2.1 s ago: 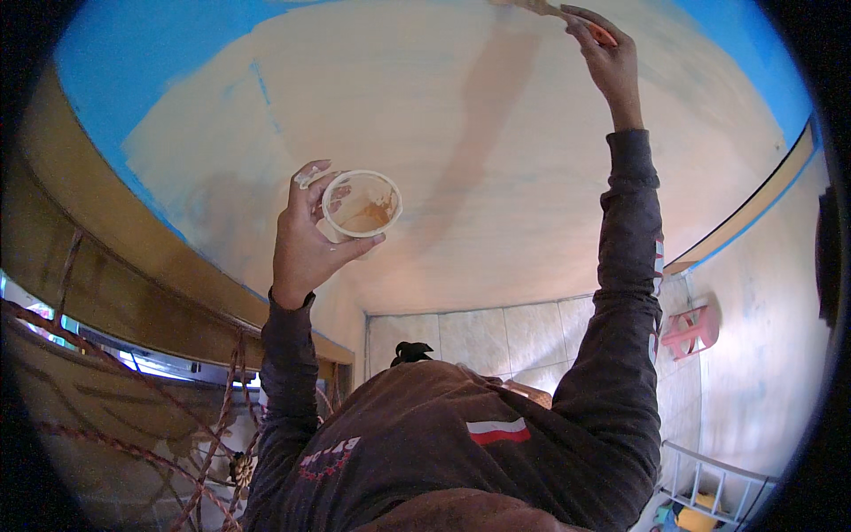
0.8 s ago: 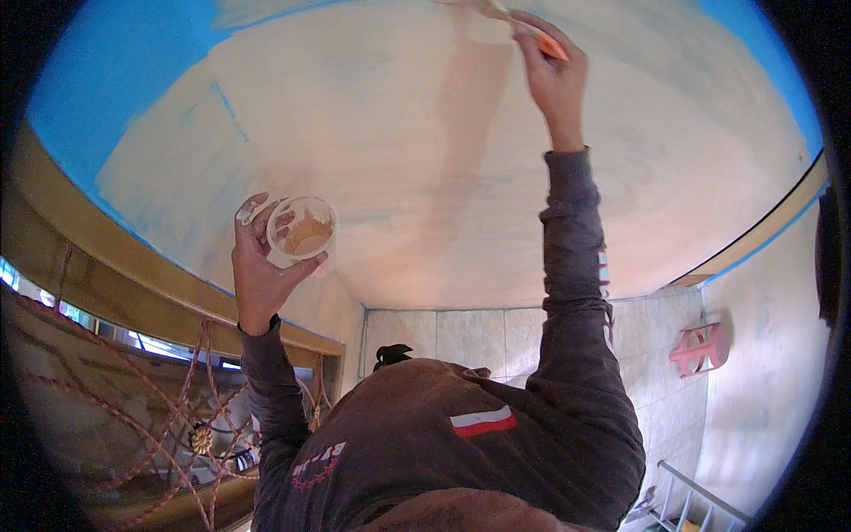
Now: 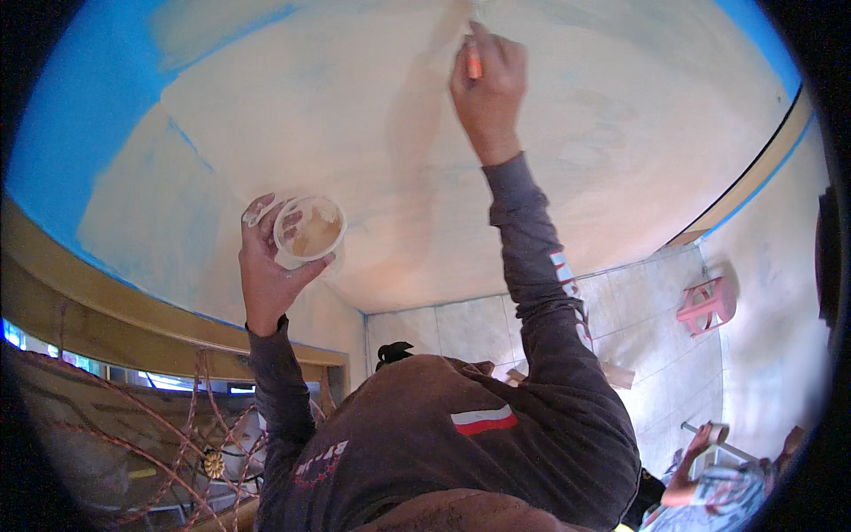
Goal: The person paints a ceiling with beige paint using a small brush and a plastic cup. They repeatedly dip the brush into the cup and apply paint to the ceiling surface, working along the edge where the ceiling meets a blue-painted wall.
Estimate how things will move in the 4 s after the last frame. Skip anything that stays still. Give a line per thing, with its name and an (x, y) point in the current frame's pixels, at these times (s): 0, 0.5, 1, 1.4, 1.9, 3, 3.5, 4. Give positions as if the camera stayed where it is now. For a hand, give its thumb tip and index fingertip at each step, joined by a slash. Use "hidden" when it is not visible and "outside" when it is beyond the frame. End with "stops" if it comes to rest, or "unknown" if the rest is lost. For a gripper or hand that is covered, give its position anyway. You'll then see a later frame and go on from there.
clear plastic cup of beige paint: (308, 230) (293, 236) (293, 234) (292, 234) (292, 234) (338, 284) (348, 312) (317, 349)
small paintbrush with orange handle: (476, 32) (533, 23) (491, 52) (535, 47) (574, 58) (482, 222) (461, 258) (405, 275)
left hand: (328, 255)/(273, 195) (313, 260)/(258, 205) (311, 260)/(257, 202) (310, 259)/(259, 200) (310, 259)/(258, 201) (363, 306)/(291, 265) (375, 330)/(304, 297) (344, 366)/(276, 337)
right hand: (465, 49)/(473, 26) (507, 40)/(520, 19) (484, 65)/(487, 49) (518, 62)/(530, 41) (548, 67)/(559, 49) (496, 214)/(486, 215) (482, 251)/(470, 253) (424, 267)/(413, 271)

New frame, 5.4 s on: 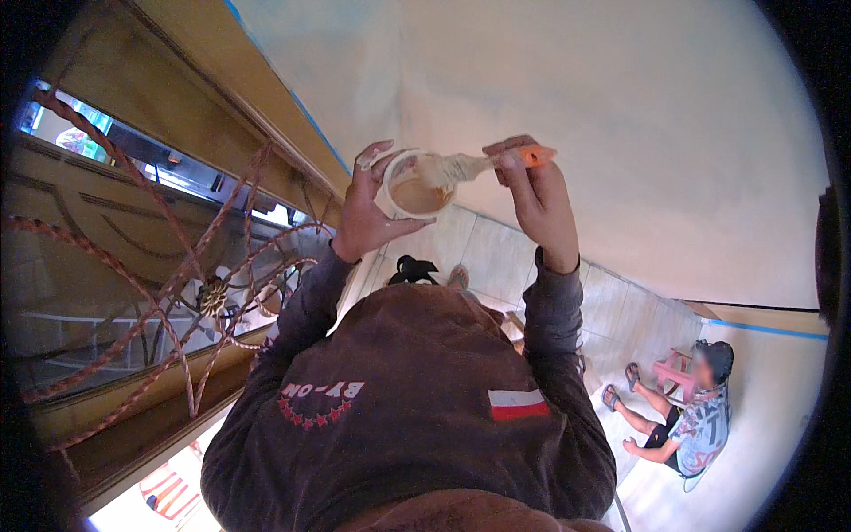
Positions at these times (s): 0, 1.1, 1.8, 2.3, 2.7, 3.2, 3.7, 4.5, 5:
clear plastic cup of beige paint: (419, 185) (460, 192) (452, 187) (431, 171) (423, 114) (428, 69) (430, 50) stops
small paintbrush with orange handle: (484, 164) (482, 165) (472, 159) (498, 151) (502, 108) (516, 73) (523, 59) (533, 31) outside
left hand: (431, 220)/(387, 143) (465, 233)/(430, 146) (461, 227)/(426, 143) (450, 203)/(398, 133) (447, 142)/(384, 74) (454, 90)/(387, 22) (458, 72)/(387, 4) (450, 61)/outside (448, 66)/(382, 4)
right hand: (503, 154)/(490, 157) (476, 163)/(483, 162) (472, 151)/(475, 152) (530, 127)/(515, 140) (542, 99)/(525, 104) (557, 71)/(536, 69) (566, 62)/(545, 62) (574, 37)/(553, 38) outside

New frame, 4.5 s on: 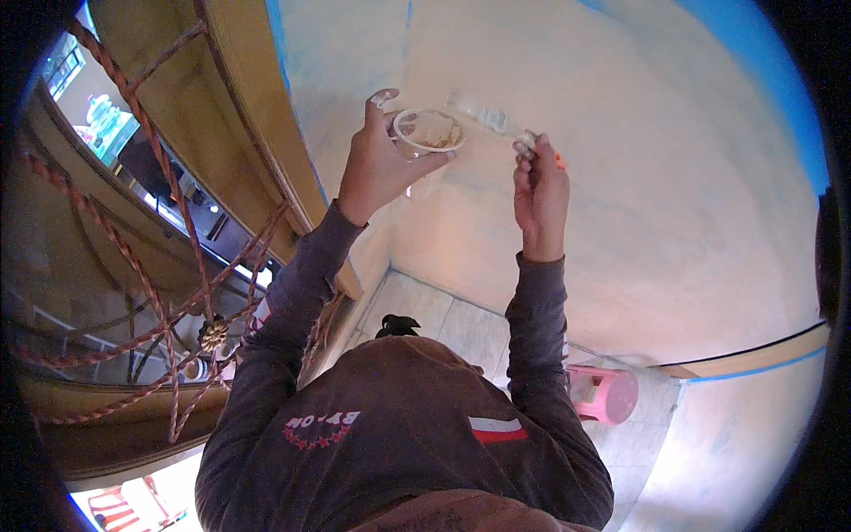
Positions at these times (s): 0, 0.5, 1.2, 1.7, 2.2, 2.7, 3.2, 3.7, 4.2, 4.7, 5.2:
clear plastic cup of beige paint: (427, 136) (427, 140) (432, 148) (433, 152) (419, 155) (422, 156) (422, 156) (417, 158) stops
small paintbrush with orange handle: (513, 130) (560, 4) (651, 55) (607, 28) outside (627, 24) (670, 62) (663, 54) (587, 17) (599, 26) outside
left hand: (445, 155)/(396, 93) (443, 159)/(397, 98) (447, 168)/(408, 106) (444, 173)/(406, 111) (433, 178)/(396, 118) (435, 180)/(396, 115) (431, 183)/(399, 108) (426, 184)/(391, 112) stops
right hand: (546, 135)/(529, 136) outside (665, 67)/(662, 61) (604, 23)/(616, 15) outside (633, 32)/(633, 26) (658, 63)/(669, 55) (651, 53)/(662, 44) (587, 40)/(598, 26) (575, 32)/(597, 15) outside

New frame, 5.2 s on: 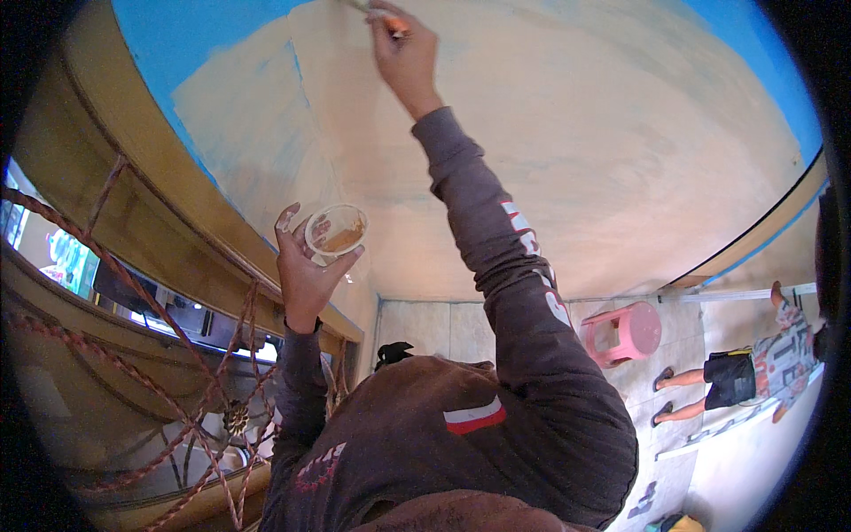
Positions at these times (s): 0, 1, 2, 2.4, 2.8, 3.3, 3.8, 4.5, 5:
clear plastic cup of beige paint: (335, 233) (338, 236) (381, 234) (379, 223) (375, 223) (367, 222) (366, 175) (369, 73) (372, 51)
small paintbrush with orange handle: (372, 13) (502, 25) (380, 217) (405, 190) (427, 186) (448, 198) (457, 150) (450, 40) outside
left hand: (356, 252)/(300, 204) (357, 256)/(302, 204) (401, 258)/(347, 201) (402, 248)/(342, 194) (399, 246)/(339, 195) (392, 239)/(332, 192) (387, 189)/(326, 146) (392, 70)/(329, 40) (395, 9)/outside
right hand: (372, 23)/(373, 10) (496, 35)/(505, 22) (375, 215)/(382, 211) (407, 173)/(407, 180) (446, 164)/(440, 174) (469, 185)/(459, 191) (478, 139)/(462, 145) (474, 38)/(460, 44) (503, 2)/outside

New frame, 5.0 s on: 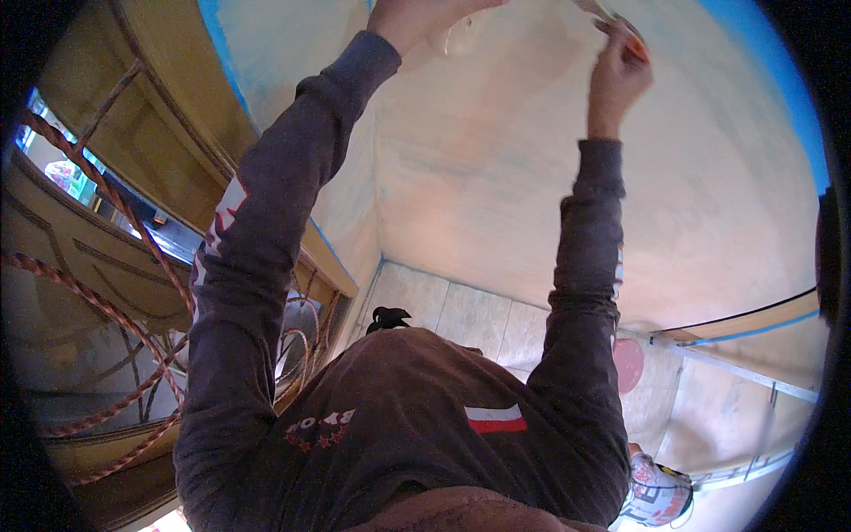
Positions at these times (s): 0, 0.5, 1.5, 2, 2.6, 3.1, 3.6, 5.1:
clear plastic cup of beige paint: (459, 29) (423, 48) (327, 160) (331, 158) (330, 161) (342, 162) (342, 164) (323, 172)
small paintbrush with orange handle: (608, 19) (629, 44) outside outside outside (679, 58) (611, 37) (609, 49)
left hand: outside (452, 58)/(380, 1) (354, 178)/(289, 127) (357, 176)/(291, 120) (357, 181)/(292, 123) (365, 184)/(305, 119) (365, 187)/(305, 121) (344, 194)/(285, 130)
right hand: (618, 27)/(611, 21) (610, 47)/(626, 35) outside outside outside (690, 65)/(688, 59) (604, 31)/(623, 23) (593, 51)/(612, 38)

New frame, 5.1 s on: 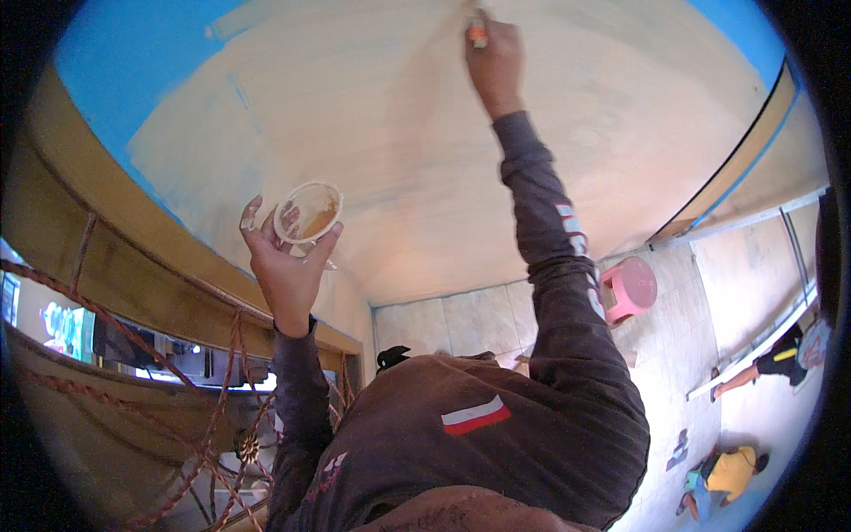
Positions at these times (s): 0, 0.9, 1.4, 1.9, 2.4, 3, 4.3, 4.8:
clear plastic cup of beige paint: (308, 217) (312, 209) (309, 212) (313, 209) (313, 213) (320, 214) (347, 300) (367, 278)
small paintbrush with orange handle: (477, 21) (640, 42) outside hidden hidden outside hidden (402, 239)
left hand: (333, 227)/(261, 196) (334, 223)/(268, 189) (334, 224)/(269, 189) (338, 223)/(264, 192) (342, 225)/(268, 191) (348, 231)/(279, 190) (372, 321)/(308, 284) (394, 301)/(333, 260)
right hand: (467, 30)/(476, 12) (641, 42)/(639, 38) outside outside outside outside unknown

